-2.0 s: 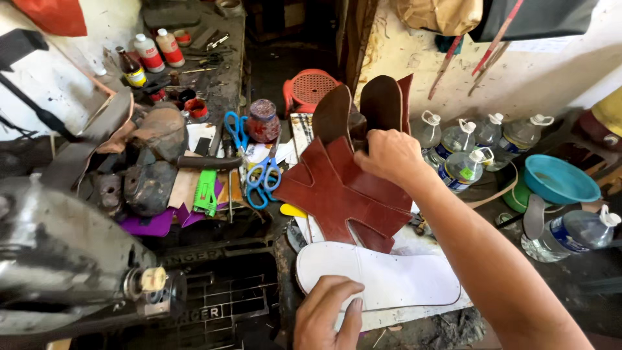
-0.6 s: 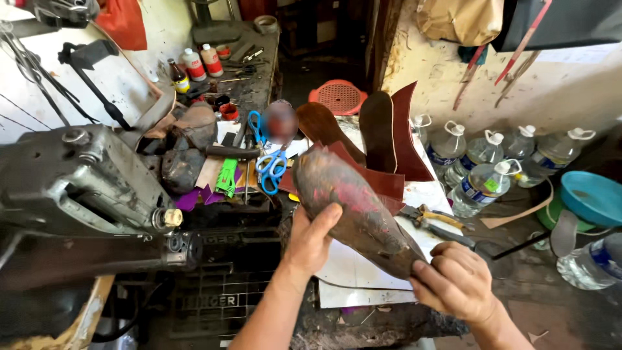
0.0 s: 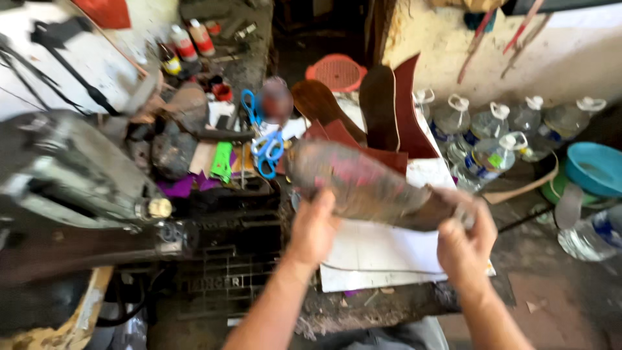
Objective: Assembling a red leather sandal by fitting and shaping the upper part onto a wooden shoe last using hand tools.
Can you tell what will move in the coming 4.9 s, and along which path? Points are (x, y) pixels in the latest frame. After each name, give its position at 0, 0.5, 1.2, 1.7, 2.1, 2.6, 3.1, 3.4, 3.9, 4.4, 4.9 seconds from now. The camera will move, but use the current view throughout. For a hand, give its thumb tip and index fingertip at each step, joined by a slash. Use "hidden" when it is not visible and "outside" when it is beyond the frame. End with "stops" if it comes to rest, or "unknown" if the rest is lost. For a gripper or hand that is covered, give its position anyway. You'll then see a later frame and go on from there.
wooden shoe last: (374, 187) (386, 217) (378, 233) (364, 235) (368, 238) (420, 208) (490, 177) (489, 184) (517, 179) (514, 181) (508, 183)
white insole: (379, 251) (379, 251) (379, 251) (379, 251) (379, 251) (379, 251) (388, 246) (390, 245) (373, 175) (382, 227) (392, 251)
left hand: (330, 194)/(333, 174) (324, 225)/(320, 186) (314, 246)/(309, 208) (310, 249)/(307, 208) (314, 250)/(311, 208) (343, 243)/(336, 189) (360, 282)/(367, 231) (361, 288)/(367, 236) (337, 224)/(331, 170) (350, 269)/(353, 216) (359, 285)/(368, 243)
right hand: (445, 226)/(448, 195) (469, 226)/(465, 205) (441, 230)/(442, 215) (434, 238)/(439, 220) (438, 238)/(441, 221) (518, 224)/(506, 210) (538, 217)/(501, 192) (540, 223)/(498, 194) (524, 221)/(503, 201) stops

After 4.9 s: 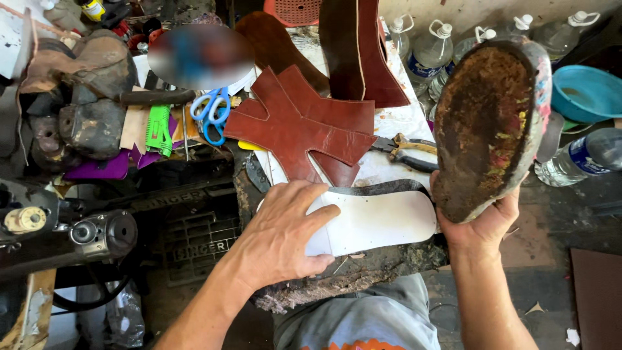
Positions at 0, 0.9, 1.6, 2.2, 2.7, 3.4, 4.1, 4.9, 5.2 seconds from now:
wooden shoe last: (491, 126) (495, 133) (505, 127) (342, 229) (345, 238) stops
white insole: (360, 221) (347, 228) (147, 59) (85, 99) stops
dark brown leather sole: (384, 187) (379, 187) (259, 172) (152, 158) (152, 158) (152, 158) (152, 158) (152, 158) hidden
red X-shaped leather upper: (292, 134) (292, 134) (292, 134) (290, 138) (279, 133) (557, 67) (509, 60) (438, 87) (468, 80)
red X-shaped leather upper: (332, 111) (332, 111) (332, 111) (332, 111) (332, 111) (321, 123) (298, 117) (296, 88) (288, 107)
left hand: (327, 260)/(333, 214) (325, 262)/(334, 208) (200, 132)/(147, 90) (228, 143)/(261, 104) (227, 118)/(253, 96) (322, 137)/(287, 102) (265, 102)/(240, 84) (275, 117)/(265, 65) (255, 127)/(262, 97)
right hand: (510, 173)/(485, 148) (512, 172)/(494, 144) (516, 174)/(493, 144) (420, 214)/(413, 198) (449, 173)/(426, 160) (523, 98)/(572, 65) (499, 71)/(521, 53) (445, 89)/(447, 76) (458, 91)/(471, 78)

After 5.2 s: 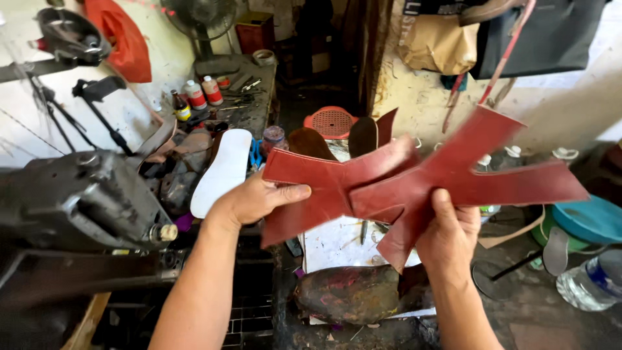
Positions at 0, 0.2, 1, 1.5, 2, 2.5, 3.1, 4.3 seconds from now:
red X-shaped leather upper: (447, 183) (444, 180) (464, 172) (469, 168) (469, 160) (464, 160) (473, 162) (384, 158)
red X-shaped leather upper: (330, 187) (328, 176) (321, 157) (315, 158) (308, 161) (307, 164) (306, 160) (253, 85)
left hand: (308, 196)/(315, 179) (301, 179)/(307, 162) (278, 159)/(289, 145) (280, 158)/(286, 143) (277, 155)/(281, 141) (277, 157)/(282, 143) (277, 159)/(280, 144) (222, 109)/(222, 105)
right hand: (442, 189)/(449, 182) (456, 189)/(459, 182) (475, 184)/(464, 169) (478, 180)/(466, 166) (468, 175)/(462, 160) (466, 176)/(460, 160) (474, 178)/(471, 164) (389, 166)/(394, 160)

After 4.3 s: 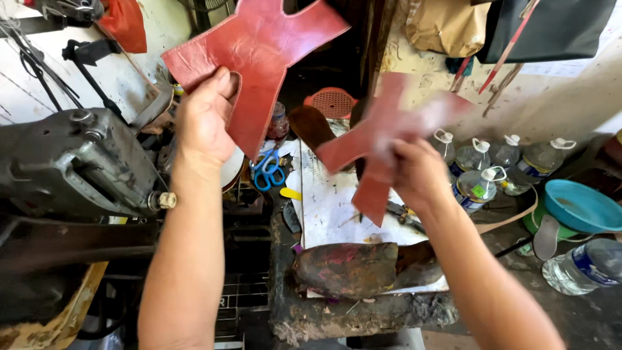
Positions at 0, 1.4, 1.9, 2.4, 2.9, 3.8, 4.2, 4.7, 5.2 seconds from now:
wooden shoe last: (362, 268) (362, 268) (362, 268) (313, 271) (412, 280) outside outside outside outside
red X-shaped leather upper: (389, 136) (324, 171) (353, 262) (350, 264) (478, 313) outside outside outside outside
red X-shaped leather upper: (255, 53) (269, 121) (311, 171) stops
left hand: (222, 76)/(223, 72) (250, 135)/(244, 129) (279, 184)/(281, 178) (338, 293)/(295, 251) (417, 314)/(413, 249) outside outside outside/(472, 348) (464, 349)/(459, 346)
right hand: (393, 145)/(399, 140) (330, 180)/(326, 168) (371, 270)/(362, 249) (383, 277)/(379, 227) outside outside outside outside outside

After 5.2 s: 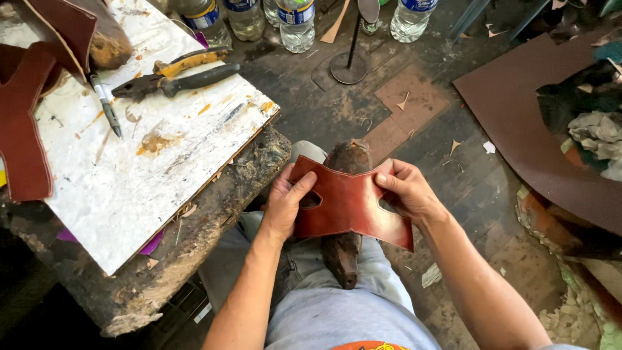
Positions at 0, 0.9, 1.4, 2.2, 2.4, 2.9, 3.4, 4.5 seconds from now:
red X-shaped leather upper: (348, 202) (341, 207) (337, 205) (336, 210) stops
left hand: (316, 172)/(313, 172) (308, 181)/(304, 181) (305, 179)/(302, 180) (305, 186)/(300, 186) stops
right hand: (376, 179)/(379, 178) (368, 171)/(366, 175) (366, 167)/(365, 173) stops

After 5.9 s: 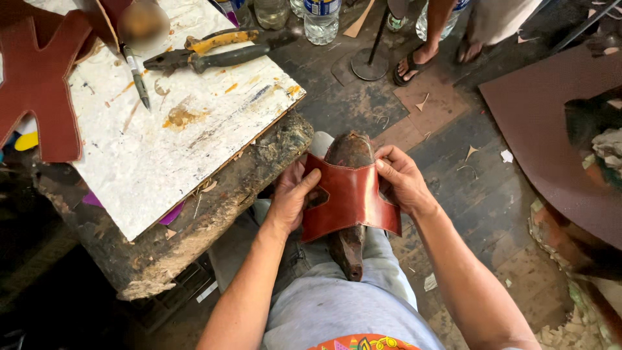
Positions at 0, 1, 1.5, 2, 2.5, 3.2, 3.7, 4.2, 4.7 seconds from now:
red X-shaped leather upper: (350, 197) (353, 198) (353, 200) (349, 198) (344, 202) (341, 203) (342, 203) (342, 211) (351, 208)
left hand: (324, 168)/(320, 156) (322, 172)/(327, 158) (362, 188)/(338, 164) (353, 185)/(335, 169) (349, 187)/(333, 167) (315, 167)/(321, 166) (312, 168)/(314, 173) (315, 173)/(317, 173) (355, 196)/(323, 168)
right hand: (377, 160)/(376, 154) (380, 159)/(379, 154) (373, 159)/(372, 150) (371, 164)/(365, 164) (350, 178)/(352, 164) (357, 180)/(354, 174) (363, 181)/(361, 177) (363, 189)/(363, 181) (366, 186)/(364, 177)

